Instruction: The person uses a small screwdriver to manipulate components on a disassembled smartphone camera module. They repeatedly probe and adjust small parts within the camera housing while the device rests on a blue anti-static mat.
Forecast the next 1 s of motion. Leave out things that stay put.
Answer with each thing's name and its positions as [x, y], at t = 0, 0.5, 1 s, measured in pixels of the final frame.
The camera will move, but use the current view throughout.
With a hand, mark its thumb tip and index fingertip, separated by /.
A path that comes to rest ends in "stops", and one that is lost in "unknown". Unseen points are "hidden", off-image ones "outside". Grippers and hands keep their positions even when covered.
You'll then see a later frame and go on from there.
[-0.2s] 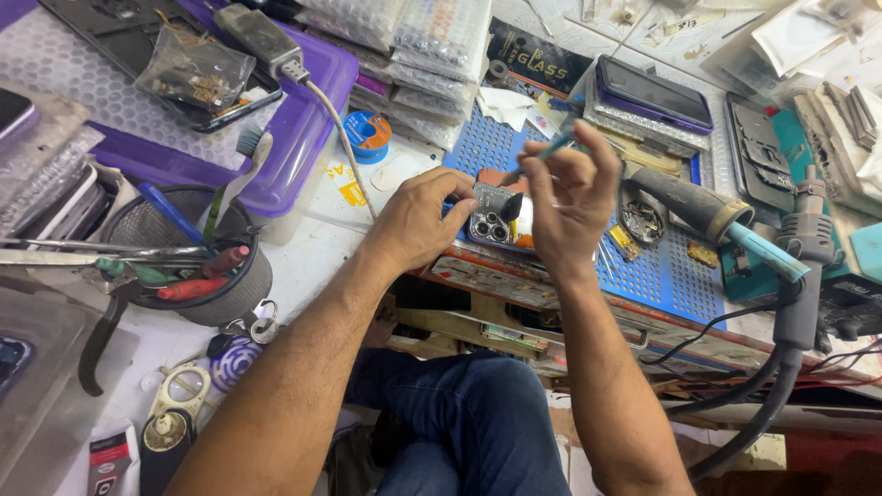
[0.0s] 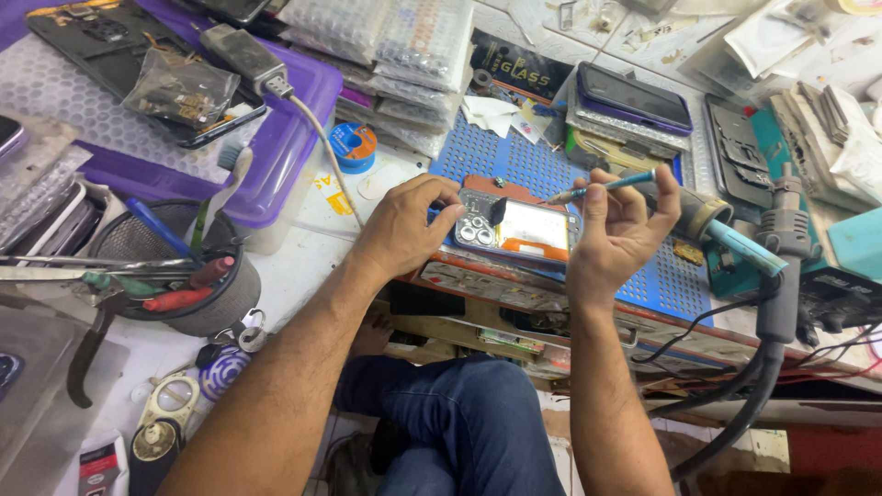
small blue-handled screwdriver tool: [604, 186] [625, 222] [623, 223]
left hand: [459, 209]/[453, 203] [502, 190]/[495, 185] [528, 174]/[528, 168]
right hand: [596, 189]/[662, 172] [615, 227]/[675, 226] [608, 225]/[666, 221]

